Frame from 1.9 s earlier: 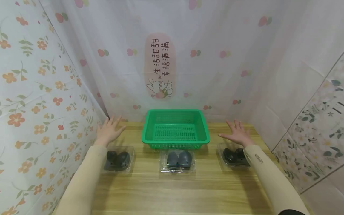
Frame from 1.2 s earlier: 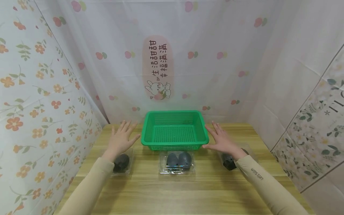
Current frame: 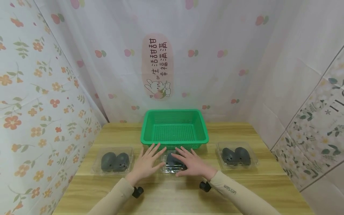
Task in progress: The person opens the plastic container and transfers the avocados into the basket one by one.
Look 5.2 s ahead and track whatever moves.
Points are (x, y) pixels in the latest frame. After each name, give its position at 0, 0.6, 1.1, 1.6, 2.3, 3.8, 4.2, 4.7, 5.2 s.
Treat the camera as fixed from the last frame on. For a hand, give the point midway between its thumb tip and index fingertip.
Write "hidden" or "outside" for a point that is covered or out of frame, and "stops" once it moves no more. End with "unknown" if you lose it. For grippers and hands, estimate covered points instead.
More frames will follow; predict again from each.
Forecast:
left hand: (167, 156) (167, 159) (169, 162) (169, 160) (168, 159) (162, 159) (162, 161) stops

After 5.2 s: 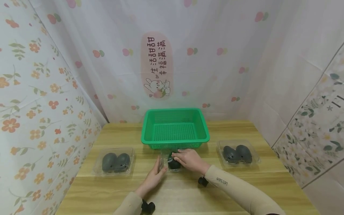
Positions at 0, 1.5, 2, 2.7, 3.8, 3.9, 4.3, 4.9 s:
clear plastic clamshell container: (176, 161) (177, 163) (177, 165) (176, 167) (174, 168) (174, 168) (174, 168) (177, 169)
left hand: (164, 162) (164, 162) (161, 164) (159, 167) (156, 163) (156, 162) (156, 159) (155, 156)
right hand: (175, 158) (173, 159) (173, 156) (176, 152) (184, 149) (185, 149) (187, 149) (195, 150)

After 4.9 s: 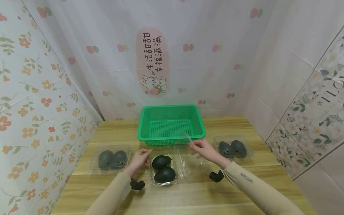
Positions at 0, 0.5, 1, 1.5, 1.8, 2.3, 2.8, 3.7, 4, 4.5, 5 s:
right hand: (191, 146) (196, 150) (200, 154) (200, 158) (199, 159) (199, 160) (201, 158) (201, 159) (201, 159) (200, 160) (199, 158)

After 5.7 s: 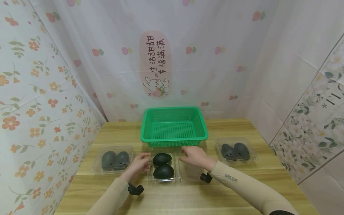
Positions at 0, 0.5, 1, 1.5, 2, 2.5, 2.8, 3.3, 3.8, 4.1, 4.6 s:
right hand: (182, 156) (172, 155) (164, 155) (161, 156) (158, 159) (157, 161) (156, 162) (157, 162) stops

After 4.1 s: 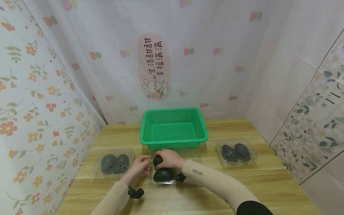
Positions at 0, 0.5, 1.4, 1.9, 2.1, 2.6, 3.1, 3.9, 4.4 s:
dark green avocado: (160, 160) (161, 159) (164, 155) (167, 151) (168, 150) (170, 146) (173, 139) (179, 125) (182, 119)
right hand: (157, 163) (157, 161) (161, 157) (165, 152) (166, 151) (167, 147) (170, 140) (176, 126) (179, 119)

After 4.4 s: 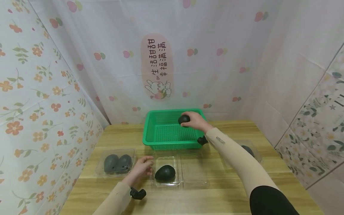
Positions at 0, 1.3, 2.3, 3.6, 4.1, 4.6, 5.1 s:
dark green avocado: (185, 120) (188, 126) (190, 132) (190, 136) stops
right hand: (182, 120) (186, 126) (188, 132) (189, 137) stops

